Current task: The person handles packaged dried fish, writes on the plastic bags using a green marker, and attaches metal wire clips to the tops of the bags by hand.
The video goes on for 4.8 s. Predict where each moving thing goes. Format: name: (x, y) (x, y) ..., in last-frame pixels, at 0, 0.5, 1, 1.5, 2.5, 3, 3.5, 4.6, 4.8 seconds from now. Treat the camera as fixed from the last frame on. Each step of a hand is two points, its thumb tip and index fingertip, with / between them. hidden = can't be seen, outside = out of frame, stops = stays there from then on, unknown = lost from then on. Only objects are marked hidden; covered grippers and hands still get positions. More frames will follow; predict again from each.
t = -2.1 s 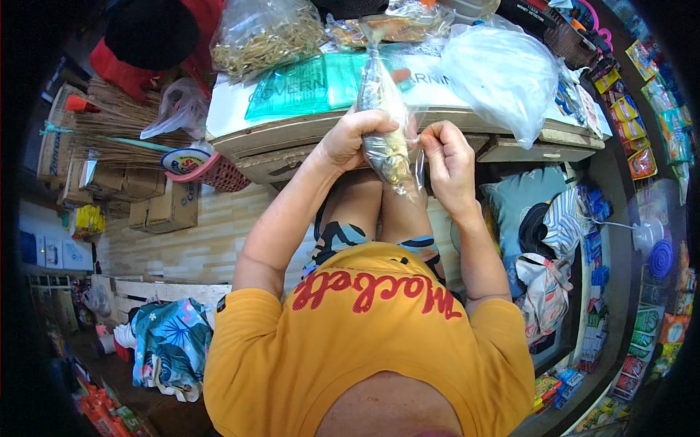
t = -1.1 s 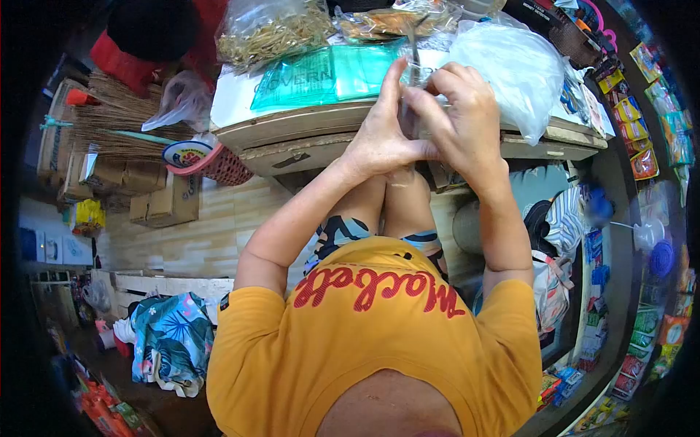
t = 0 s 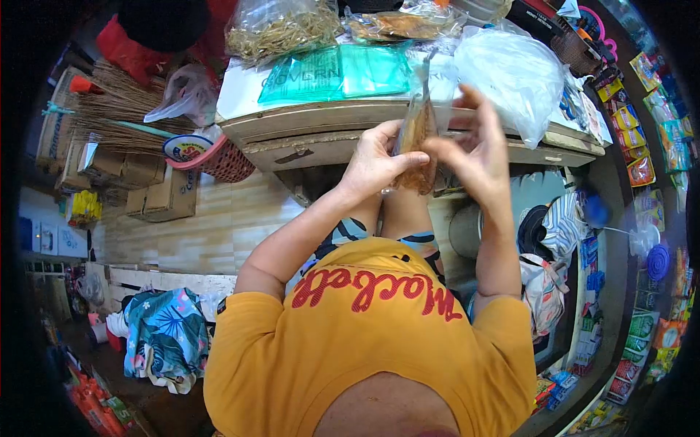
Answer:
dried fish in clear bag: (418, 137) (431, 165) (413, 13) (405, 22) stops
large translucent plastic bag: (512, 76) (512, 76) (512, 76) (513, 72) (216, 266) (210, 274) (215, 290) (217, 307) (216, 305)
left hand: (427, 160)/(424, 130) (429, 171)/(431, 151) (383, 109)/(361, 64) (435, 185)/(438, 158) (234, 250)/(229, 234) (226, 305)/(215, 301) (225, 294)/(219, 280) (217, 306)/(213, 301) (214, 310)/(208, 309)
right hand: (429, 137)/(461, 90) (456, 152)/(455, 129) outside (504, 96)/(517, 80) (254, 252)/(234, 240) (227, 276)/(217, 264) (226, 290)/(217, 283) (225, 318)/(215, 310) (226, 315)/(219, 296)

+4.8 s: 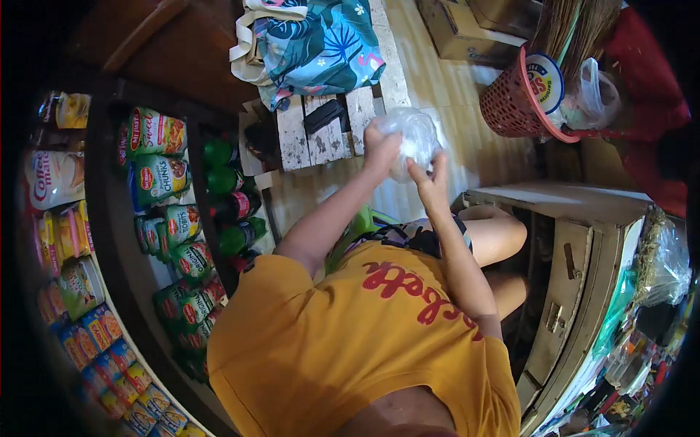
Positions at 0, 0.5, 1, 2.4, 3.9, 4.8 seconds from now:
large translucent plastic bag: (411, 142) (435, 144) (411, 142) hidden hidden hidden
green plastic bags: (615, 311) (615, 311) (615, 311) (615, 311) (612, 311) (615, 356)
left hand: (399, 134)/(393, 121) (424, 148)/(423, 114) (394, 141)/(394, 120) (383, 112)/(387, 103) (590, 350)/(607, 347) (613, 371)/(617, 373)
right hand: (407, 164)/(425, 147) (425, 163)/(426, 153) (408, 157)/(423, 133) (527, 279)/(535, 268) (585, 420)/(585, 422) (571, 402)/(571, 403)

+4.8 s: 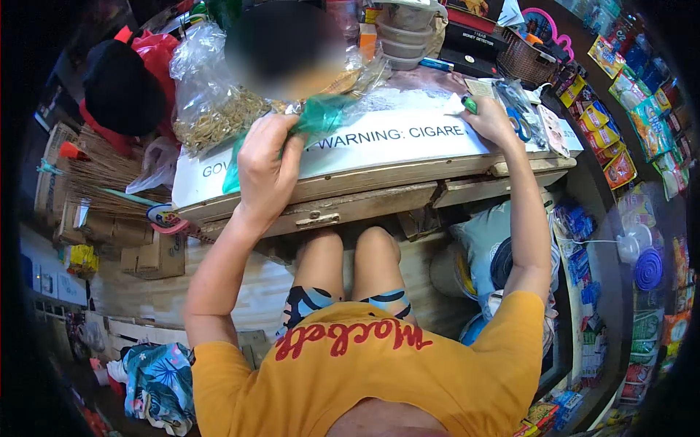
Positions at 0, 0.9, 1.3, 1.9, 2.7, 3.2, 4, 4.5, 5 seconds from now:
dried fish in clear bag: (334, 84) (334, 84) (332, 83) (338, 147) (317, 143) (324, 140) (317, 145) (315, 143) (312, 141)
green plastic bags: (306, 122) (409, 107) (471, 92) stops
green marker: (469, 104) (458, 96) (515, 73) (405, 123) (328, 212) (333, 96) (326, 98) (330, 96) (332, 94)
black marker cap: hidden (449, 139) (425, 140) (381, 144) (316, 238) (333, 169) (342, 185) stops
left hand: (298, 137)/(297, 123) (407, 64)/(410, 59) (329, 105)/(318, 73) (297, 157)/(310, 132) (314, 256)/(310, 246) (331, 180)/(322, 157) (329, 188)/(330, 173) stops
right hand: (462, 115)/(469, 110) (422, 96)/(428, 80) (497, 69)/(512, 65) (426, 114)/(406, 130) (344, 240)/(341, 227) (346, 108)/(353, 92) (336, 120)/(347, 117) (341, 118)/(352, 116) (342, 116)/(352, 115)

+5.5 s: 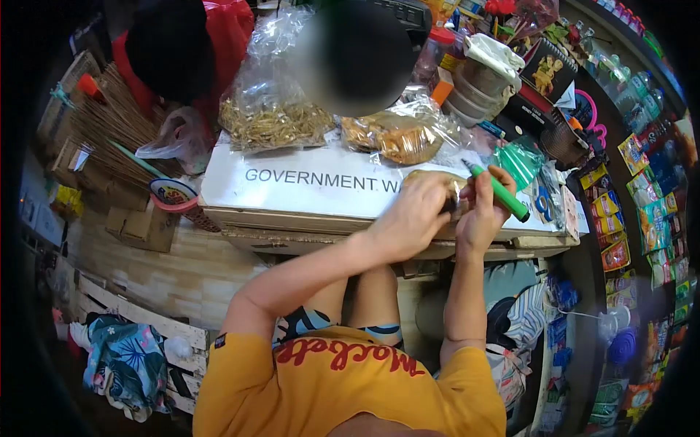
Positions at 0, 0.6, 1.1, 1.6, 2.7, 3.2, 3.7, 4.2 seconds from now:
dried fish in clear bag: (437, 188) (443, 212) stops
dried fish in clear bag: (411, 142) (420, 138) (427, 204) (431, 208) (440, 213) (455, 189) (443, 189) (443, 189)
dried fish in clear bag: (363, 130) (363, 130) (363, 130) (363, 130) (363, 130) (400, 127) (383, 147) (379, 160)
green marker: (498, 191) (492, 193) (497, 192) (487, 194) (493, 199) (486, 200) (488, 202) (474, 170)
black marker cap: (450, 204) (405, 97) (408, 143) (411, 149) (410, 151) (396, 106) (377, 96) (355, 104)
left hand: (441, 216)/(445, 192) (411, 133)/(400, 106) (424, 171)/(417, 152) (419, 175)/(419, 158) (419, 176)/(421, 160) (394, 124)/(382, 106) (374, 134)/(367, 105) (374, 133)/(370, 113)
right hand: (484, 172)/(490, 169) (474, 182)/(484, 173) (465, 187)/(473, 182) (454, 194)/(464, 191) (469, 191)/(478, 193) (470, 183)/(477, 172) (471, 184)/(477, 174) (441, 160)/(450, 143)

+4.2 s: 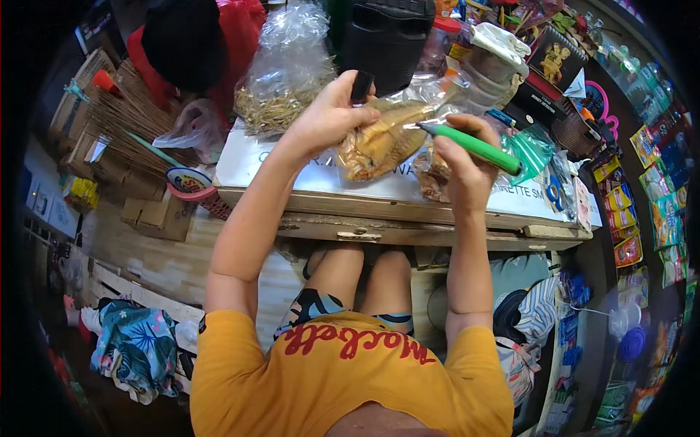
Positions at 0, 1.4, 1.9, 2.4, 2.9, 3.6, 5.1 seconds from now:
dried fish in clear bag: (385, 140) (364, 160) (356, 164) (348, 167) (346, 169) (344, 167) (357, 172)
green marker: (475, 146) (436, 146) (433, 157) (422, 163) (415, 165) (409, 165) (428, 157)
black marker cap: (361, 87) (350, 106) (337, 122) (334, 128) stops
left hand: (379, 114)/(375, 95) (366, 128)/(365, 112) (356, 135)/(353, 119) (357, 137)/(343, 127) (352, 135)/(341, 127) (352, 135)/(340, 126) (349, 140)/(341, 132)
right hand: (442, 135)/(451, 121) (405, 141)/(413, 138) (399, 147)/(411, 142) (388, 151)/(400, 147) (377, 157)/(390, 152) (374, 156)/(386, 151) (391, 146)/(405, 141)

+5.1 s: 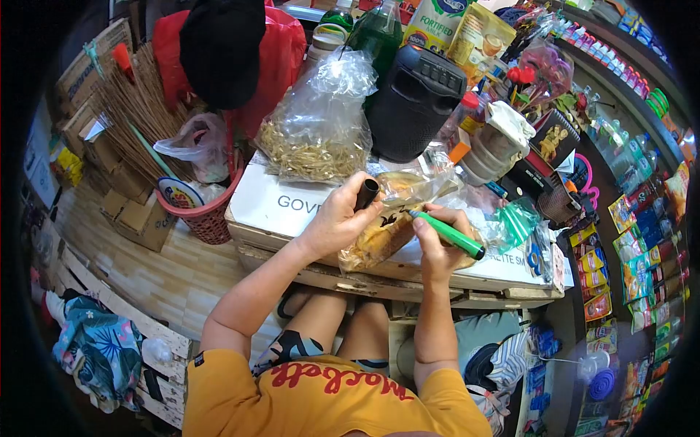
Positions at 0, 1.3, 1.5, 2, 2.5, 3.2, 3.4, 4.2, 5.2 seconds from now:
dried fish in clear bag: (381, 237) (447, 221) (475, 226) (472, 236) (472, 236) (472, 236) (472, 236) (472, 236) (487, 230)
dried fish in clear bag: (402, 184) (406, 191) (406, 193) (405, 203) (379, 218) (360, 238) (362, 238) (367, 240) (376, 215)
green marker: (448, 234) (503, 238) (522, 237) (522, 237) (494, 228) (421, 221) (420, 222) (432, 227) (507, 272)
black marker cap: (366, 194) (438, 157) (426, 156) (400, 154) (342, 176) (348, 188) (348, 189) (347, 189) (345, 184)
left hand: (380, 206)/(373, 197) (452, 174)/(441, 165) (423, 184)/(404, 160) (405, 182)/(401, 166) (365, 197)/(357, 180) (360, 201)/(356, 193) (361, 203)/(356, 196) (361, 207)/(357, 194) (362, 194)/(358, 191)
right hand: (418, 220)/(431, 216) (483, 213)/(504, 204) (505, 219)/(523, 213) (516, 215)/(523, 207) (483, 211)/(487, 202) (393, 217)/(402, 214) (391, 217)/(401, 214) (405, 223)/(413, 220) (497, 248)/(525, 251)

